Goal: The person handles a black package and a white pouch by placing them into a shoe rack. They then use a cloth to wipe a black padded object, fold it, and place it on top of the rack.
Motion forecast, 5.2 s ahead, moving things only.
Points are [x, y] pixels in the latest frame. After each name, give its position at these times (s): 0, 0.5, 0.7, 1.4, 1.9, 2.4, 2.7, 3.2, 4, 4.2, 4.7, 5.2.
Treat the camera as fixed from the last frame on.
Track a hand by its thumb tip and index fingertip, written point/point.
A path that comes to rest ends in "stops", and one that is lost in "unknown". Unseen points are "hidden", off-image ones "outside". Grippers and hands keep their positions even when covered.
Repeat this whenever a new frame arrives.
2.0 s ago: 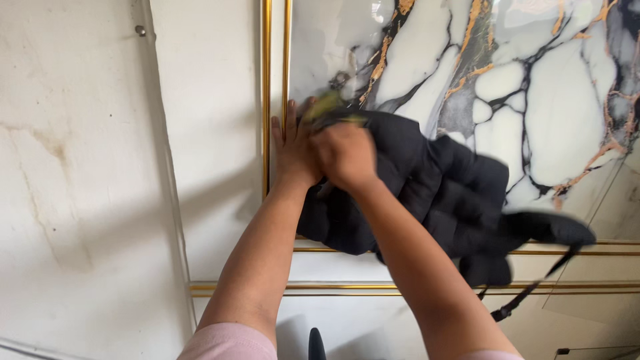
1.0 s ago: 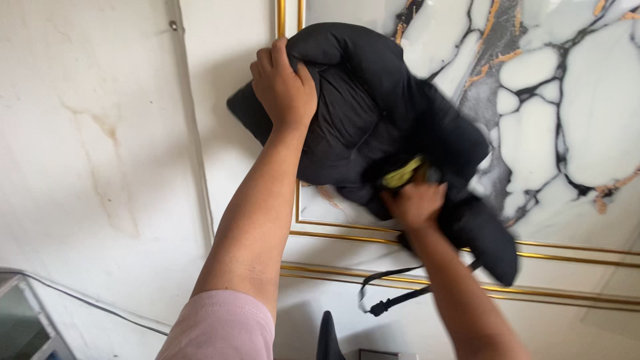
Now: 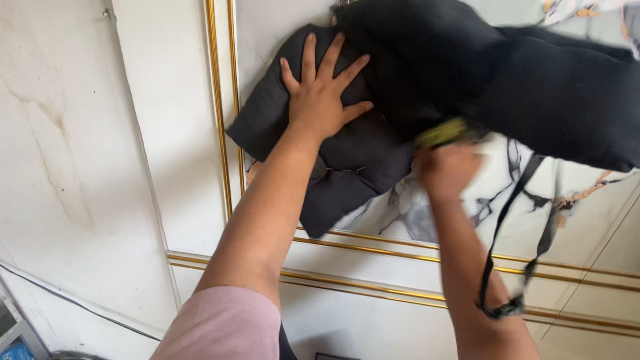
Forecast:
black padded cushion with strap: [420, 95] [360, 144] [360, 146] [340, 166] [352, 173] [361, 165] [364, 175] [366, 167] [362, 187] [360, 180] [361, 187] [362, 178]
dark gray and yellow cloth: [448, 133] [501, 181] [529, 206] [369, 160] [404, 83] [484, 146] [358, 52] [504, 170] [486, 70] [431, 137] [372, 76] [485, 220]
left hand: [371, 108]/[368, 59] [350, 100]/[339, 56] [349, 102]/[345, 58] [354, 111]/[350, 56] [354, 115]/[348, 62] [360, 116]/[352, 64] [361, 117]/[351, 70] [365, 118]/[356, 67] [363, 124]/[359, 73] [364, 124]/[360, 74] [357, 122]/[347, 79] [340, 114]/[330, 82]
right hand: [410, 158]/[427, 162] [428, 222]/[435, 223] [524, 194]/[522, 194] [332, 180]/[347, 183] [364, 92]/[381, 105] [442, 136]/[441, 150] [343, 49]/[367, 61] [501, 158]/[492, 174] [435, 89]/[437, 98] [404, 151]/[411, 156] [336, 94]/[357, 87] [487, 177]/[461, 185]

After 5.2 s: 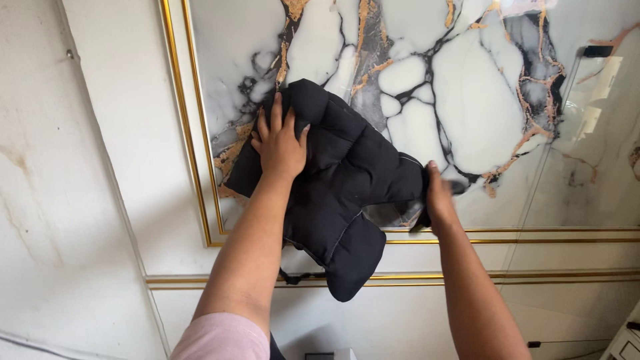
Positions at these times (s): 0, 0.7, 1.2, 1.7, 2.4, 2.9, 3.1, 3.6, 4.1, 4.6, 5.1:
black padded cushion with strap: [335, 180] [356, 178] [324, 310] [334, 289] [343, 314] outside outside outside outside outside [238, 336]
dark gray and yellow cloth: [440, 198] [561, 148] outside hidden hidden outside outside outside [324, 352] [304, 317] outside
left hand: [308, 131]/[296, 107] [258, 175]/[244, 166] [226, 237]/[212, 220] [233, 322]/[231, 299] [156, 297]/[157, 274] [240, 305]/[241, 300] [224, 307]/[224, 306] [230, 354]/[197, 306] [189, 323]/[164, 320] [202, 337]/[185, 335] [199, 312]/[174, 309]
right hand: [432, 162]/[418, 175] [439, 159]/[437, 148] [400, 217]/[414, 215] [426, 329]/[428, 311] [539, 247]/[540, 244] [435, 311]/[435, 311] [442, 298]/[450, 298] [416, 288]/[409, 278] [326, 296]/[329, 292] [320, 287]/[318, 288] [309, 303]/[319, 287]

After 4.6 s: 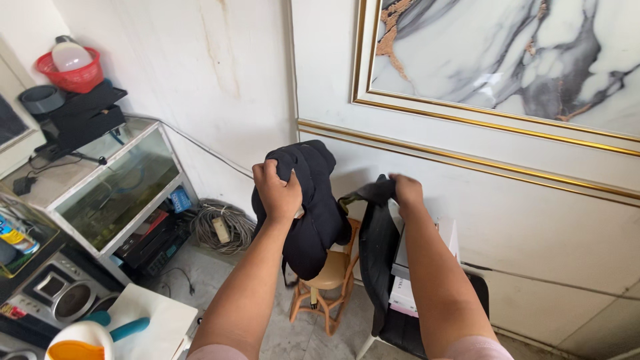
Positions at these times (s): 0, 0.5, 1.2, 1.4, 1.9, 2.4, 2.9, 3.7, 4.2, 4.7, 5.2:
black padded cushion with strap: [305, 205] [324, 173] [283, 200] [291, 209] [471, 268] outside hidden outside outside outside outside
dark gray and yellow cloth: [372, 193] [310, 197] stops
left hand: [292, 171]/[280, 163] [298, 143]/[281, 131] [175, 96]/[145, 76] [184, 99]/[143, 74] [221, 135]/[278, 108] outside unknown
right hand: [393, 177]/[389, 178] [380, 184]/[391, 176] [410, 134]/[379, 105] [379, 193]/[388, 134] outside outside unknown

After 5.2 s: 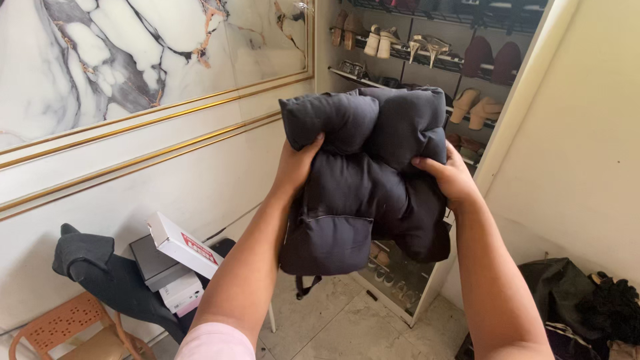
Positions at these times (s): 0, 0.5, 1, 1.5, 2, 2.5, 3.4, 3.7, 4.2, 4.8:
black padded cushion with strap: [365, 175] [368, 156] [361, 169] [367, 152] [303, 168] [286, 139] [315, 118] [314, 121] [316, 148] [319, 152]
left hand: [323, 137]/[319, 124] [343, 160]/[335, 149] [313, 136]/[325, 140] [300, 143]/[304, 124] [265, 110]/[275, 108] [227, 98]/[231, 91] [296, 134]/[296, 116] [286, 113]/[303, 111] [283, 113]/[308, 110] [296, 132]/[301, 115]
right hand: [417, 164]/[423, 139] [382, 185]/[418, 150] [413, 170]/[403, 128] [420, 138]/[412, 129] [354, 140]/[340, 140] [366, 152]/[374, 139] [337, 63]/[333, 36] [332, 105]/[311, 74] [311, 147]/[322, 106] [354, 171]/[357, 127]

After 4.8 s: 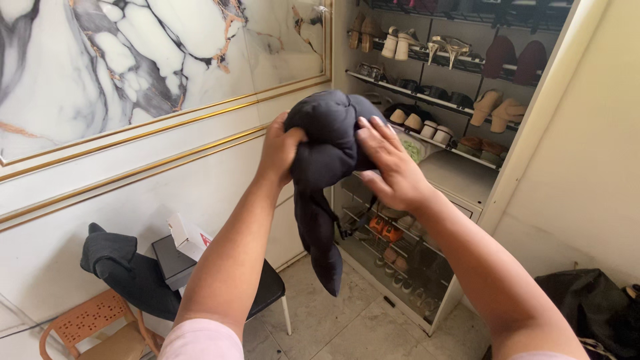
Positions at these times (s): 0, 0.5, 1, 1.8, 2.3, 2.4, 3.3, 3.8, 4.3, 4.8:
black padded cushion with strap: [328, 155] [335, 192] [263, 166] [147, 73] [148, 84] [148, 88] [152, 78] [161, 79] [156, 74] [150, 65]
left hand: [305, 135]/[310, 118] [284, 142]/[295, 134] [199, 142]/[211, 131] [80, 59]/[82, 51] [36, 45]/[33, 45] [18, 33]/[4, 31] [145, 68]/[146, 36] [143, 64]/[145, 31] [144, 77]/[140, 30] [132, 62]/[144, 30]
right hand: [363, 175]/[366, 130] [393, 178]/[421, 137] [321, 132]/[347, 96] [203, 47]/[193, 20] [171, 49]/[165, 22] [170, 52]/[164, 26] [177, 46]/[178, 35] [201, 144]/[213, 144] [209, 90]/[198, 91] [166, 94]/[155, 73]

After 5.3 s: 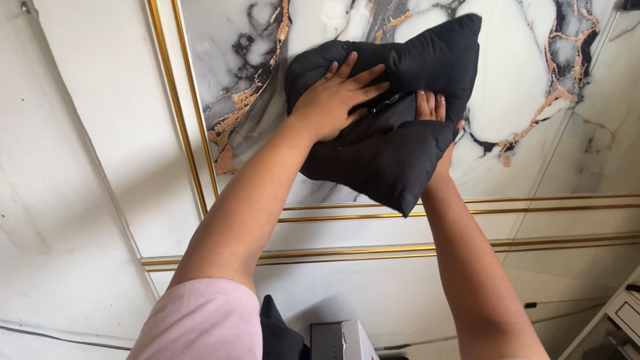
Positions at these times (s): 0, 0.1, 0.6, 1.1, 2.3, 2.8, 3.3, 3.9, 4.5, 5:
black padded cushion with strap: [385, 110] [384, 111] [384, 96] [379, 91] [384, 86] [381, 73] [380, 88] [380, 98] [372, 79] [378, 76]
left hand: [363, 111]/[384, 84] [365, 105]/[380, 81] [337, 122]/[326, 95] [284, 75]/[302, 90] [405, 163]/[397, 146] [386, 114]/[366, 77] [381, 107]/[353, 67] [359, 92]/[357, 60] [384, 102]/[355, 53] [386, 82]/[359, 51]
right hand: [392, 126]/[422, 91] [389, 125]/[424, 91] [370, 150]/[422, 98] [346, 126]/[411, 97] [334, 125]/[384, 80] [378, 115]/[426, 75] [430, 103]/[428, 83] [409, 121]/[410, 107] [452, 99]/[465, 88] [423, 133]/[433, 134]

